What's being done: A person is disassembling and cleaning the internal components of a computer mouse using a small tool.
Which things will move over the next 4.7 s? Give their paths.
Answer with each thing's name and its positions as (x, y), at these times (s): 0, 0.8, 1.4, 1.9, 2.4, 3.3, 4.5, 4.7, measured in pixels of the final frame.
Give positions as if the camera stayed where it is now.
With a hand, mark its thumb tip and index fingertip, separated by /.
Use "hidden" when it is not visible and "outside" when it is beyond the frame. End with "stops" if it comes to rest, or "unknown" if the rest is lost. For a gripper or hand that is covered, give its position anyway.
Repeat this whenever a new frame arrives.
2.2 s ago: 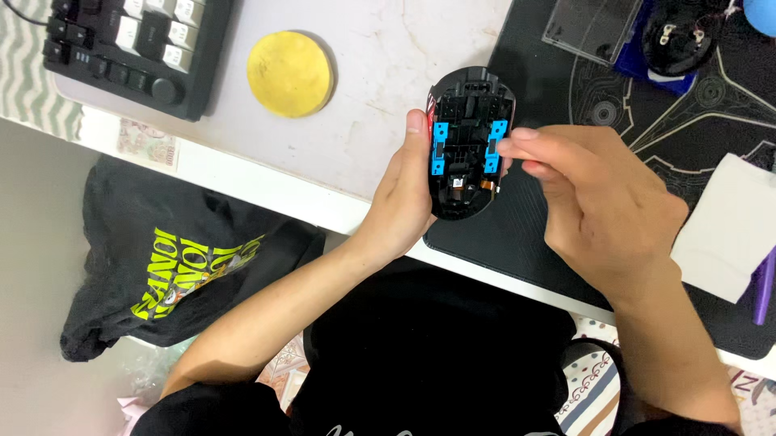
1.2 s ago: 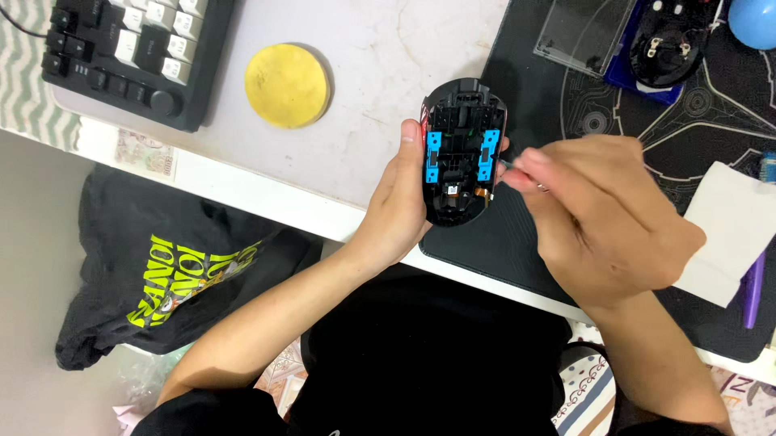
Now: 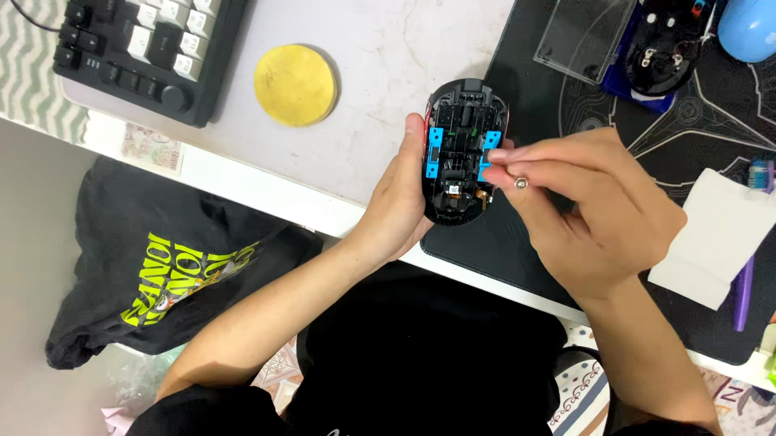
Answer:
small silver precision screwdriver: (508, 174) (527, 167) (596, 98) (662, 32) (621, 45) (567, 61) (467, 153) (462, 153)
left hand: (415, 117)/(487, 131) (413, 118)/(493, 135) (414, 116)/(497, 121) (418, 114)/(498, 112) (414, 114)/(496, 116) (414, 115)/(499, 121) (414, 117)/(487, 118) (415, 117)/(488, 120)
right hand: (490, 159)/(524, 176) (537, 144)/(516, 157) (694, 46)/(710, 47) (669, 22)/(671, 32) (619, 4)/outside (570, 62)/(563, 54) (458, 143)/(467, 142) (455, 141)/(463, 143)

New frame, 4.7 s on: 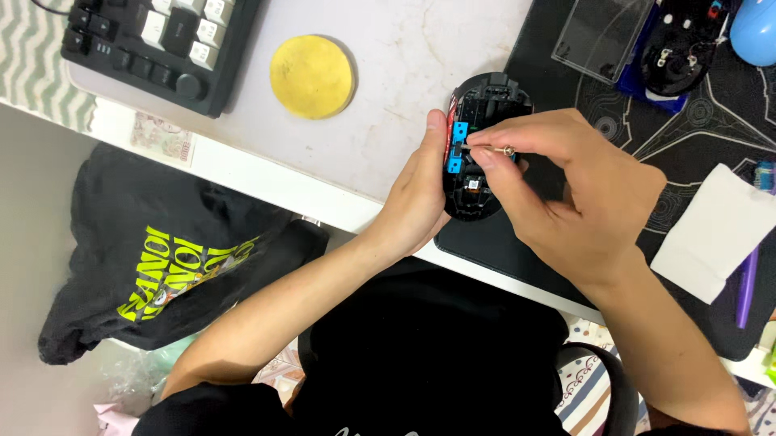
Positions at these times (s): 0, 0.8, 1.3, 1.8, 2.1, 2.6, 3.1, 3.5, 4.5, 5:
small silver precision screwdriver: (489, 149) (484, 160) (483, 164) (481, 167) (475, 171) (475, 157) hidden hidden hidden (505, 135)
left hand: (435, 112)/(506, 116) (439, 111)/(511, 118) (439, 112)/(508, 114) (441, 113)/(511, 118) (440, 114)/(508, 114) (443, 114)/(513, 111) (440, 111)/(500, 95) (445, 112)/(505, 103) (443, 111)/(507, 105) (443, 113)/(512, 110)
right hand: (481, 137)/(490, 138) (483, 147)/(467, 151) (484, 148)/(464, 148) (475, 150)/(468, 157) (471, 151)/(465, 170) (508, 128)/(457, 155) (464, 120)/(442, 143) (511, 126)/(429, 125) (529, 144)/(468, 85) (487, 124)/(503, 120)

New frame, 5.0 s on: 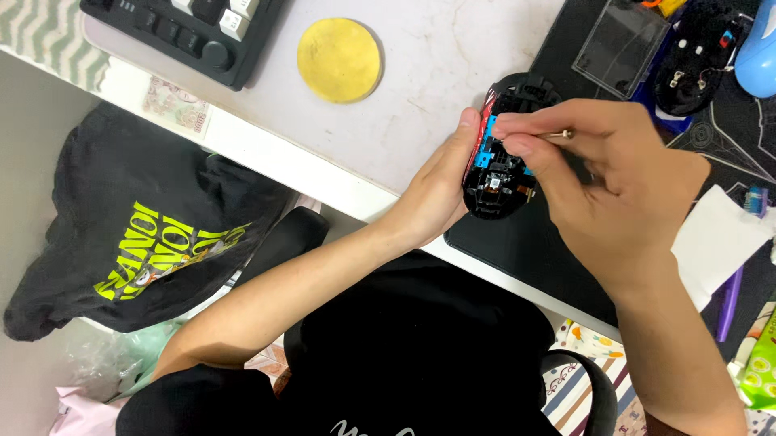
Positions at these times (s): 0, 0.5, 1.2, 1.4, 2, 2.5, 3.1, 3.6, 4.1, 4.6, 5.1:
opened black and red computer mouse: (508, 145) (505, 146) (506, 147) (507, 147) (509, 148) (507, 150) (503, 146) (497, 148) (491, 144) (500, 141) (502, 142)
left hand: (470, 110)/(534, 115) (470, 112)/(531, 120) (470, 110)/(527, 100) (471, 111)/(534, 111) (469, 112)/(531, 116) (469, 115)/(525, 119) (464, 108)/(536, 128) (461, 113)/(508, 151) (460, 112)/(509, 122) (467, 100)/(530, 113) (470, 102)/(533, 111)
right hand: (519, 123)/(536, 120) (499, 134)/(512, 121) (536, 129)/(534, 96) (537, 130)/(552, 94) (532, 131)/(536, 130) (530, 136)/(546, 131) (595, 138)/(548, 104) (489, 143)/(510, 177) (497, 148)/(497, 146) (605, 44)/(611, 57) (632, 29)/(640, 36)

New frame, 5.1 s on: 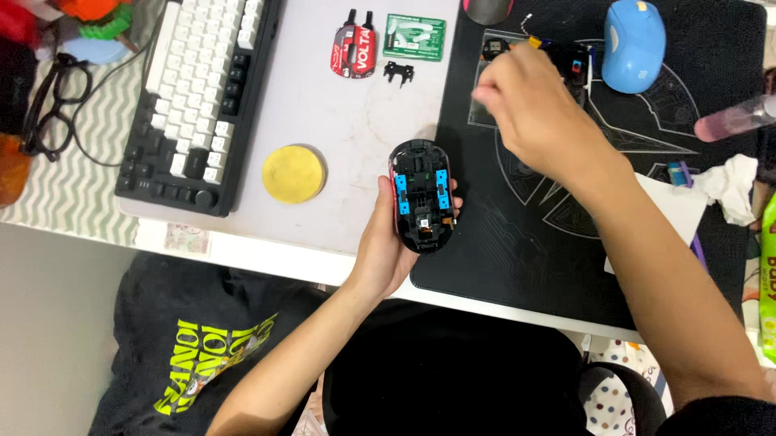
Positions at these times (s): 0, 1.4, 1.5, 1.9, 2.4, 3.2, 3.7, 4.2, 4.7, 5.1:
opened black and red computer mouse: (422, 196) (427, 199) (428, 203) (449, 231) (420, 192) (435, 213) (438, 212) (435, 210) (427, 198) (429, 201)
small silver precision screwdriver: hidden hidden hidden (514, 210) (517, 222) (523, 246) (512, 237) (509, 234) (498, 234) (510, 208)
left hand: (383, 177)/(441, 166) (450, 249)/(412, 175) (453, 252)/(416, 176) (474, 268)/(438, 204) (443, 243)/(429, 175) (429, 227)/(428, 172) (435, 230)/(427, 174) (434, 226)/(424, 172) (436, 224)/(409, 167) (439, 230)/(416, 168)
right hand: (481, 93)/(491, 95) (459, 213)/(468, 198) (460, 214)/(471, 200) (484, 215)/(501, 227) (510, 185)/(515, 169) (499, 234)/(502, 239) (488, 232)/(498, 226) (482, 231)/(492, 222) (466, 227)/(480, 220) (493, 210)/(496, 206)

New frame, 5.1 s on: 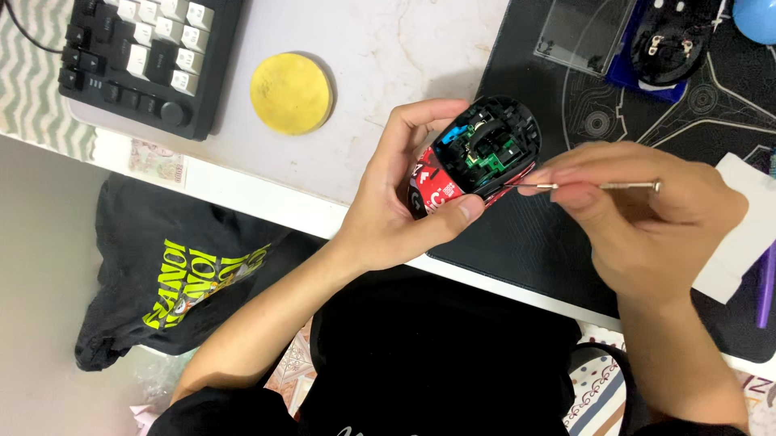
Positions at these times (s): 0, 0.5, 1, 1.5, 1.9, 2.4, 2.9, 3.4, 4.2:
opened black and red computer mouse: (473, 160) (471, 155) (463, 148) (467, 163) (466, 149) (458, 158) (485, 175) (487, 165) (455, 146)
small silver precision screwdriver: (582, 185) (580, 180) (551, 224) (579, 192) (590, 189) (587, 183) (575, 260) (570, 259) (518, 231)
left hand: (479, 201)/(463, 111) (478, 197)/(460, 109) (477, 195)/(446, 90) (474, 212)/(461, 104) (484, 209)/(436, 82) (493, 212)/(431, 90) (474, 201)/(480, 113) (490, 209)/(466, 104) (481, 198)/(412, 101)
right hand: (559, 186)/(560, 178) (563, 178)/(554, 174) (518, 207)/(531, 203) (564, 194)/(553, 185) (580, 193)/(574, 184) (580, 185)/(571, 172) (550, 257)/(552, 238) (545, 243)/(547, 230) (494, 214)/(508, 212)

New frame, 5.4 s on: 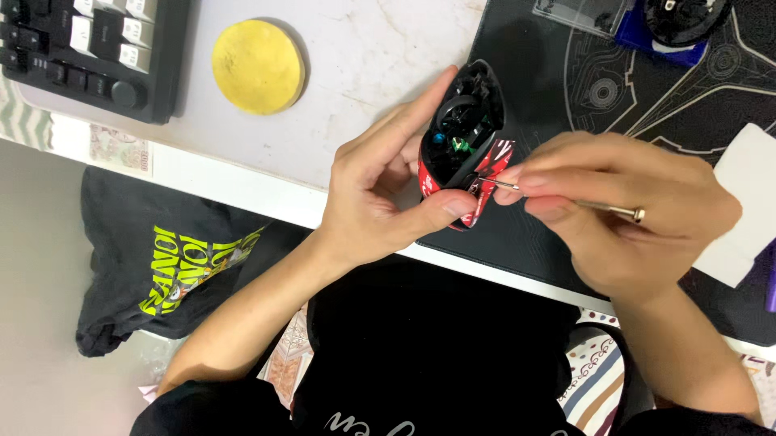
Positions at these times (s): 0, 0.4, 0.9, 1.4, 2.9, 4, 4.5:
opened black and red computer mouse: (464, 145) (453, 137) (451, 165) (471, 179) (477, 193) (476, 196) (477, 203)
small silver precision screwdriver: (560, 197) (643, 186) (570, 214) (526, 208) (516, 254) (611, 249) (652, 238)
left hand: (476, 201)/(444, 76) (427, 152)/(456, 66) (405, 130)/(494, 152) (429, 142)/(491, 124) (441, 149)/(506, 202) (444, 146)/(521, 202) (447, 148)/(539, 197)
right hand: (526, 190)/(527, 180) (658, 173)/(605, 166) (537, 167)/(515, 157) (454, 188)/(490, 141) (491, 192)/(482, 174) (542, 214)/(554, 176) (579, 219)/(583, 170)

